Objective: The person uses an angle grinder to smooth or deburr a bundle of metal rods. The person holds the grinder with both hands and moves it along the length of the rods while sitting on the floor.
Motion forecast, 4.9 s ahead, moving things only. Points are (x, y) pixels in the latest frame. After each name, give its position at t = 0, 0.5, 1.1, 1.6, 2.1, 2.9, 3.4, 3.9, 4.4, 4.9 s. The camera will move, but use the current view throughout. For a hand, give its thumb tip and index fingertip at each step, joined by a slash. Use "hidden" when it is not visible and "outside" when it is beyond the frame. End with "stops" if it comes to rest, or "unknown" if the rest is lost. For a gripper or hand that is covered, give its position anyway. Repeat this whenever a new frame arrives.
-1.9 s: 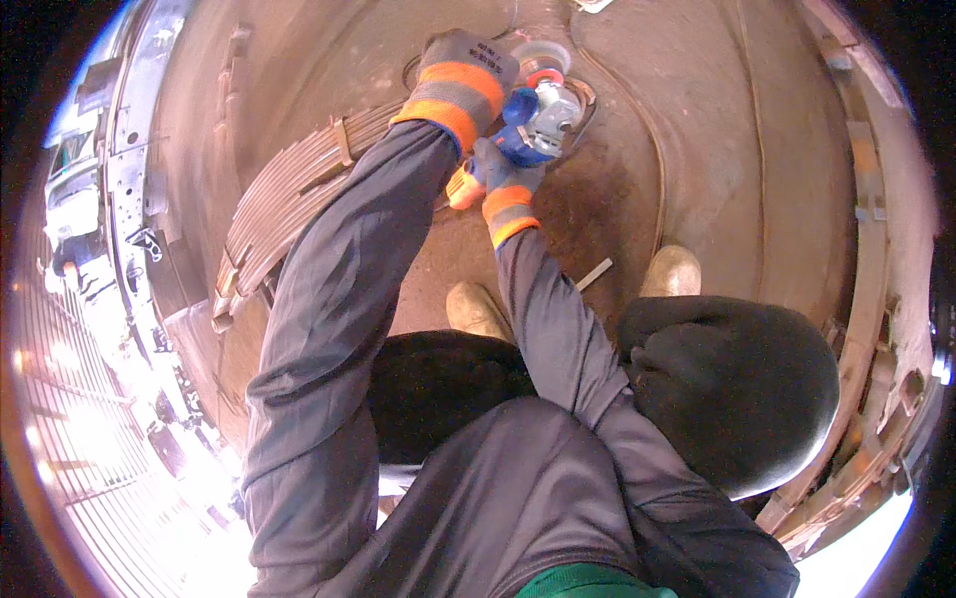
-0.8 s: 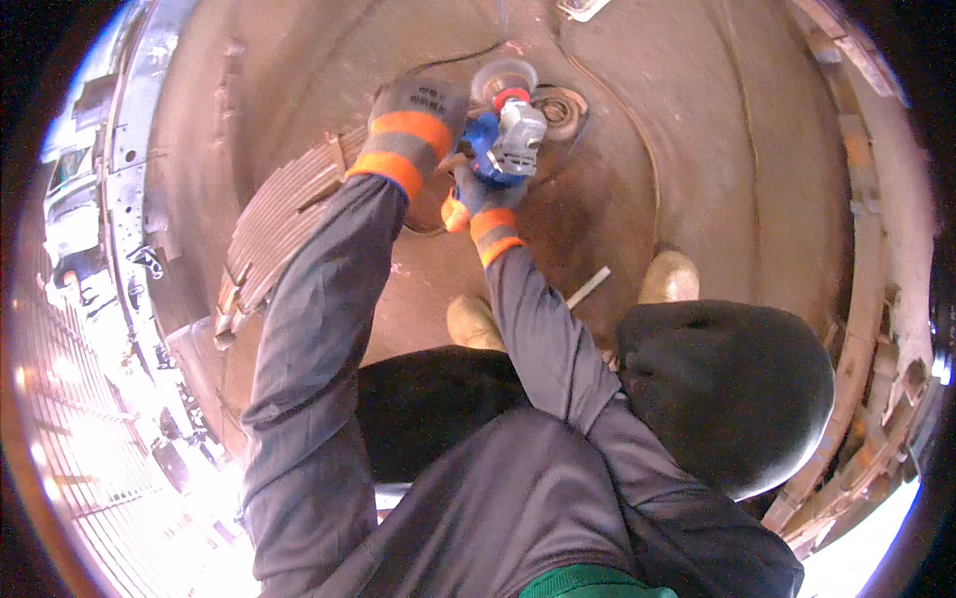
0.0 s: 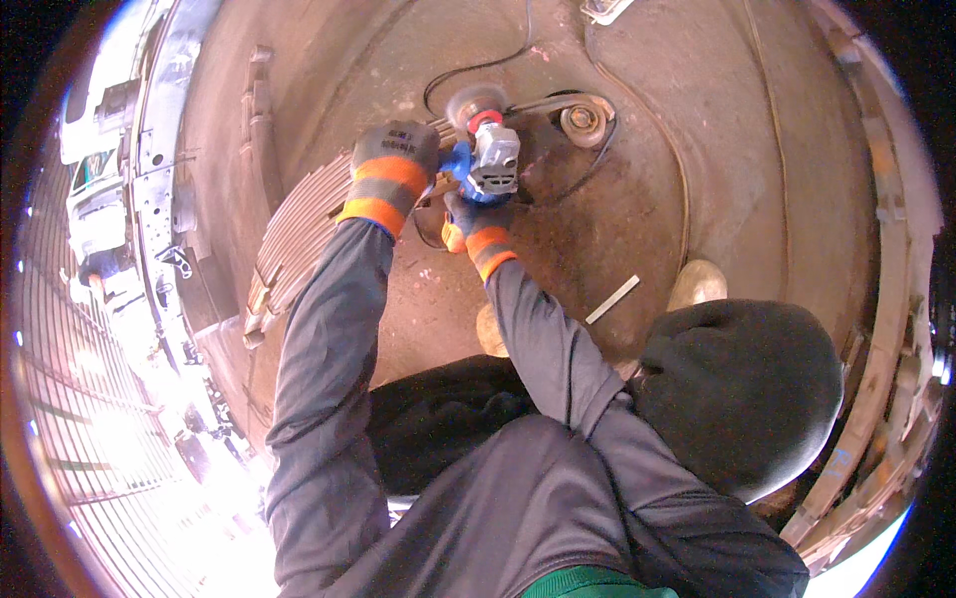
blue and silver angle grinder with wire cup brush: (491, 154) (520, 146) (589, 129) (572, 116) (594, 125) (550, 128) (507, 160) (513, 148) (583, 156) (567, 163)
left hand: (430, 161)/(417, 153) (453, 136)/(444, 132) (528, 96)/(525, 89) (513, 88)/(507, 86) (537, 88)/(532, 83) (487, 107)/(479, 103) (435, 160)/(434, 152) (438, 152)/(435, 145) (515, 138)/(508, 130) (499, 152)/(495, 146)
right hand: (437, 199)/(456, 178) (459, 180)/(488, 165) (520, 143)/(537, 146) (509, 137)/(539, 132) (526, 145)/(550, 146) (495, 158)/(519, 147) (460, 193)/(486, 173) (465, 184)/(492, 167) (518, 179)/(545, 163) (515, 186)/(530, 173)

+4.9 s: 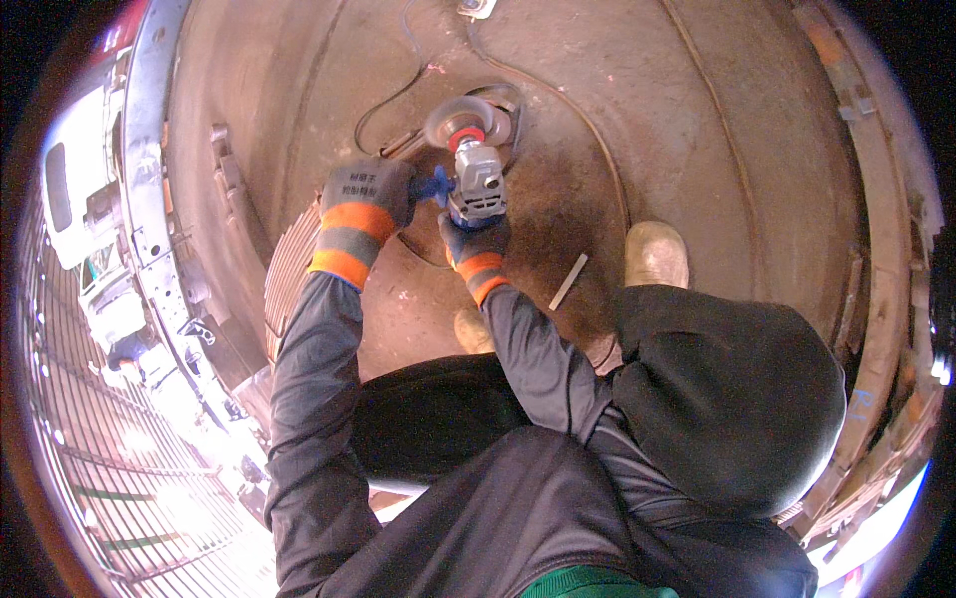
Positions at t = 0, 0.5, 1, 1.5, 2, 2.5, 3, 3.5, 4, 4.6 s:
blue and silver angle grinder with wire cup brush: (476, 176) (493, 164) (500, 129) (451, 171) (484, 161) (428, 201) (338, 302) (367, 296) (375, 274) (372, 280)
left hand: (399, 196)/(398, 189) (417, 172)/(410, 164) (423, 139)/(420, 134) (385, 188)/(381, 179) (417, 174)/(405, 167) (368, 228)/(361, 224) (313, 353)/(304, 345) (334, 336)/(332, 333) (337, 314)/(335, 312) (330, 316)/(330, 313)
right hand: (440, 211)/(454, 192) (444, 196)/(466, 176) (453, 170)/(465, 151) (421, 206)/(438, 183) (442, 191)/(460, 172) (405, 236)/(420, 210) (341, 333)/(346, 310) (371, 329)/(374, 311) (373, 303)/(377, 284) (367, 300)/(373, 281)

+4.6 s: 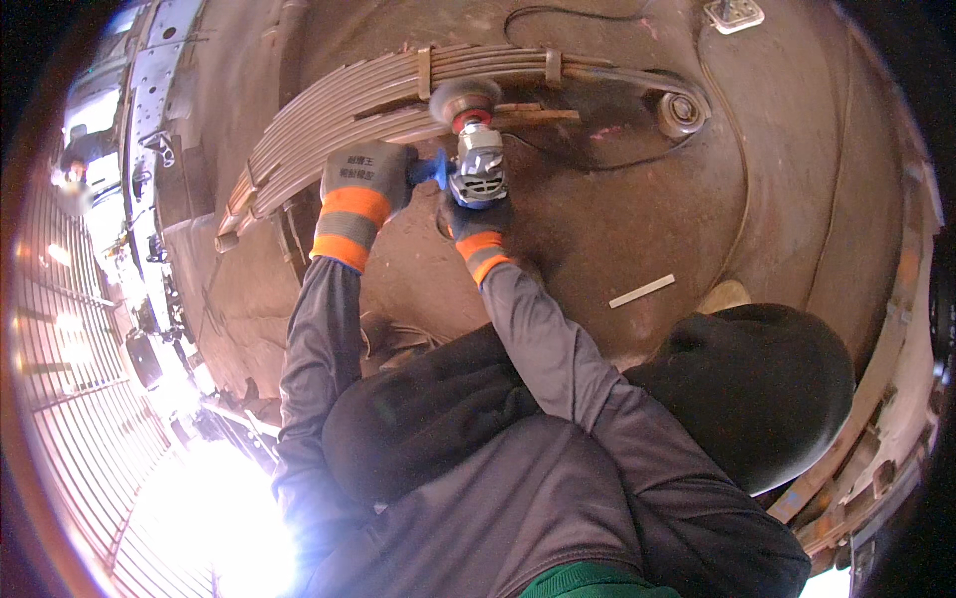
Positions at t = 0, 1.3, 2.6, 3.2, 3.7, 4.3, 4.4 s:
blue and silver angle grinder with wire cup brush: (480, 157) (512, 155) (560, 157) (575, 152) (524, 155) (509, 144) (514, 141)
left hand: (406, 170)/(402, 166) (445, 154)/(437, 146) (516, 147)/(489, 143) (531, 144)/(499, 132) (467, 160)/(454, 154) (450, 155)/(438, 146) (451, 153)/(442, 142)
right hand: (443, 178)/(459, 160) (467, 170)/(486, 155) (499, 175)/(528, 160) (515, 169)/(528, 153) (485, 177)/(501, 159) (475, 166)/(486, 154) (476, 166)/(489, 155)

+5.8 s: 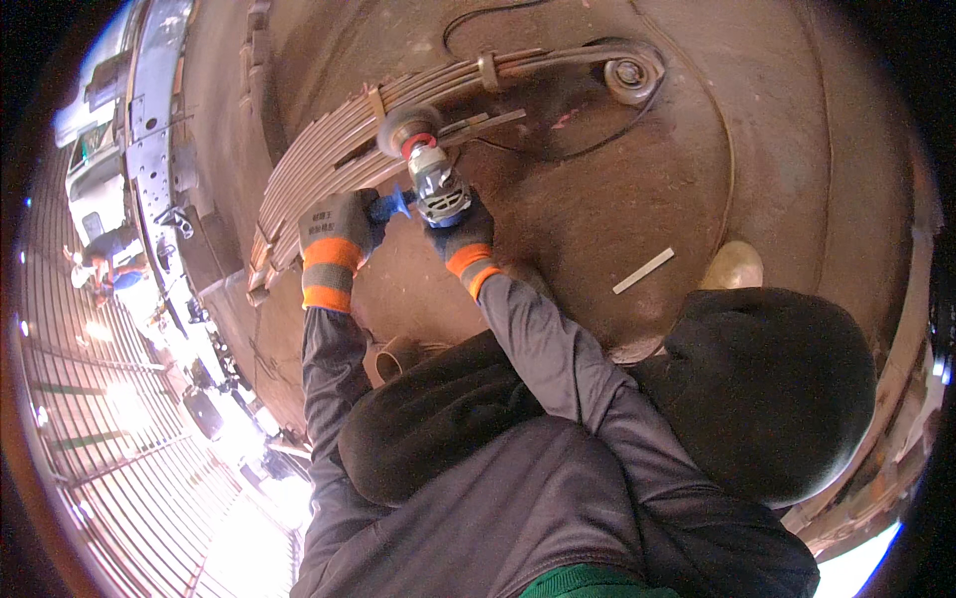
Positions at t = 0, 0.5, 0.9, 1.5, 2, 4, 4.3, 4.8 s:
blue and silver angle grinder with wire cup brush: (435, 179) (454, 183) (443, 198) (427, 218) (440, 202) (434, 192) (451, 170) (435, 191)
left hand: (379, 217)/(372, 212) (380, 219)/(375, 215) (381, 233)/(375, 226) (373, 251)/(370, 243) (385, 235)/(374, 232) (388, 247)/(383, 245) (398, 226)/(395, 223) (388, 252)/(383, 248)
right hand: (431, 202)/(431, 187) (457, 208)/(461, 190) (430, 224)/(439, 205) (421, 238)/(427, 219) (416, 231)/(429, 212) (441, 244)/(439, 223) (439, 216)/(440, 195) (427, 246)/(431, 214)

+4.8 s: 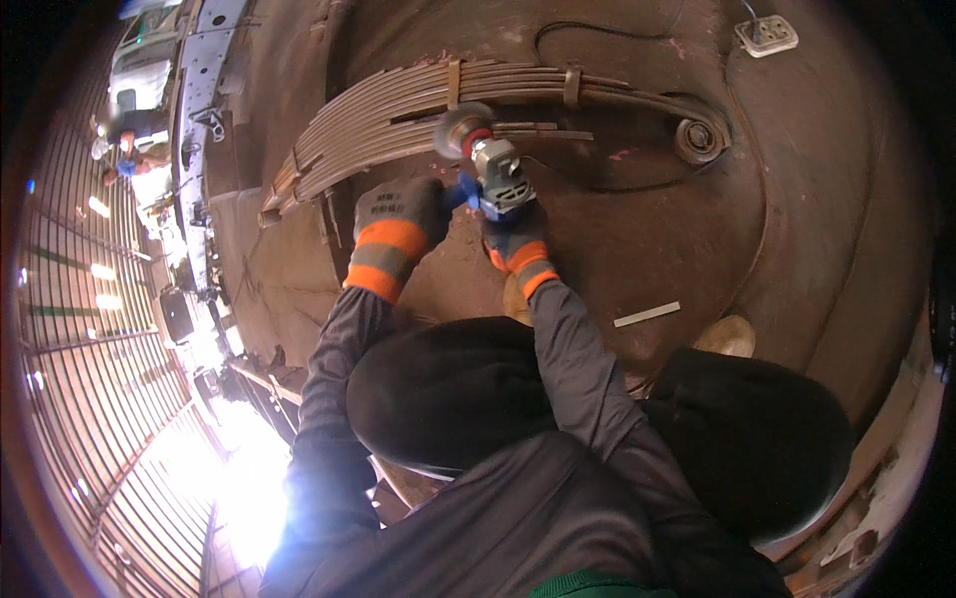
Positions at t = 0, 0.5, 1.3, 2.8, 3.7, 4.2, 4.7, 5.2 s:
blue and silver angle grinder with wire cup brush: (497, 170) (514, 152) (513, 159) (476, 197) (483, 191) (471, 184) (456, 198) (474, 177)
left hand: (439, 210)/(435, 204) (461, 190)/(448, 184) (464, 188)/(449, 188) (414, 229)/(413, 223) (427, 221)/(422, 216) (421, 217)/(416, 212) (407, 232)/(401, 228) (415, 207)/(414, 198)
right hand: (469, 216)/(482, 189) (496, 202)/(503, 184) (484, 216)/(493, 195) (454, 240)/(470, 215) (466, 224)/(477, 204) (460, 219)/(481, 199) (448, 229)/(462, 209) (456, 203)/(469, 184)

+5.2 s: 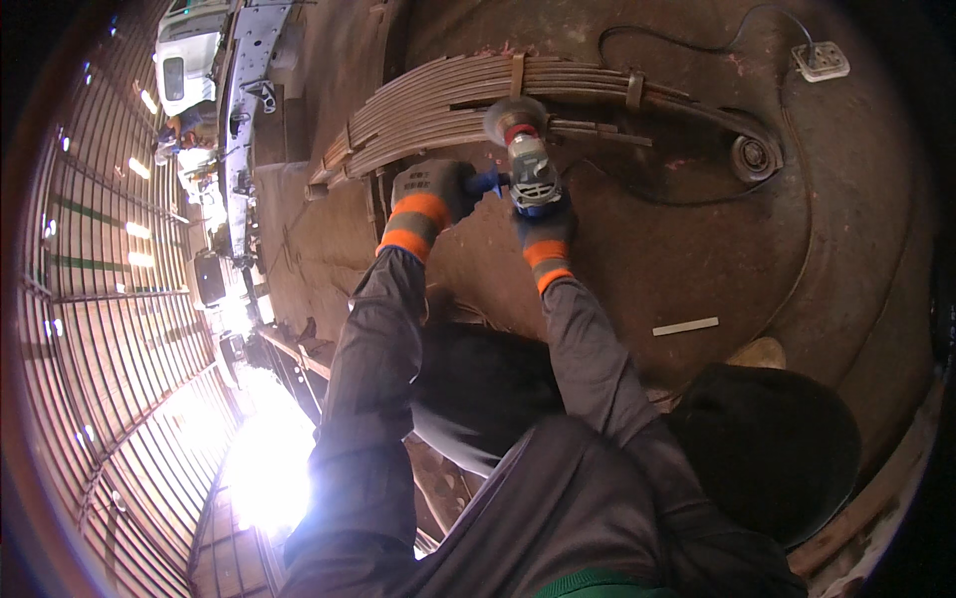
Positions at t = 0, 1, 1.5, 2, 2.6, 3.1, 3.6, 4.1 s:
blue and silver angle grinder with wire cup brush: (530, 167) (523, 156) (510, 168) (527, 147) (533, 149) (547, 137) (565, 135) (535, 150)
left hand: (471, 190)/(470, 182) (468, 179)/(466, 171) (461, 193)/(459, 182) (472, 174)/(470, 163) (475, 174)/(473, 161) (494, 160)/(488, 154) (511, 153)/(504, 147) (475, 186)/(471, 178)
right hand: (510, 192)/(524, 175) (508, 187)/(526, 170) (502, 198)/(518, 178) (517, 179)/(536, 166) (522, 182)/(534, 166) (533, 180)/(539, 178) (547, 172)/(562, 150) (522, 201)/(532, 184)

